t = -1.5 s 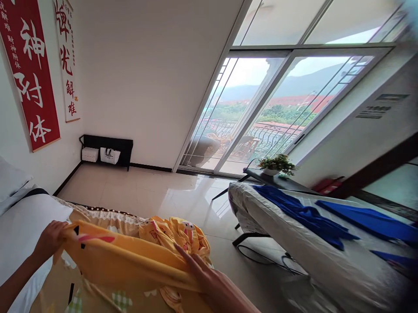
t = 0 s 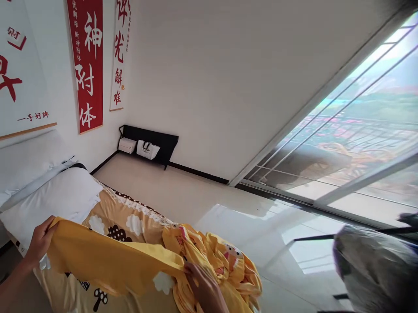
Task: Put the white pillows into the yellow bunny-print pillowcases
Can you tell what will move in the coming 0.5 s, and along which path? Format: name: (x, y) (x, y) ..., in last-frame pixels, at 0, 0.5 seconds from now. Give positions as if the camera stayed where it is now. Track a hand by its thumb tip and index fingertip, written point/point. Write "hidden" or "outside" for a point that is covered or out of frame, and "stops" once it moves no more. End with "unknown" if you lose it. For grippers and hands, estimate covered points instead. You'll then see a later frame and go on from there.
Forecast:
yellow bunny-print pillowcase: (114, 263) (93, 276)
left hand: (59, 221)/(56, 227) (19, 267)/(22, 265)
right hand: (184, 269)/(180, 266) (165, 248)/(163, 244)

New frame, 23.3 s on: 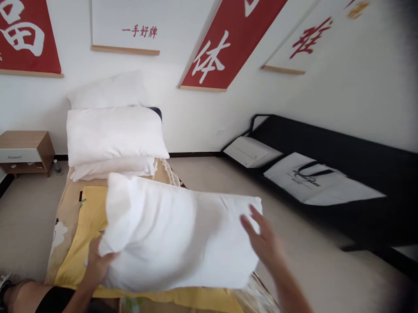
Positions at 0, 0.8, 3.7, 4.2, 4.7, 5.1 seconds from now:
yellow bunny-print pillowcase: (88, 235) (88, 235) (88, 235) (111, 199) (109, 211) (108, 215)
white pillow: (183, 235) (179, 242) (177, 220) (177, 219) (178, 223) (175, 227)
right hand: (234, 214)/(235, 194) (168, 231)/(164, 221) (138, 232)/(134, 229) (129, 227)/(124, 219) (127, 223)/(126, 219) (141, 250)/(127, 234)

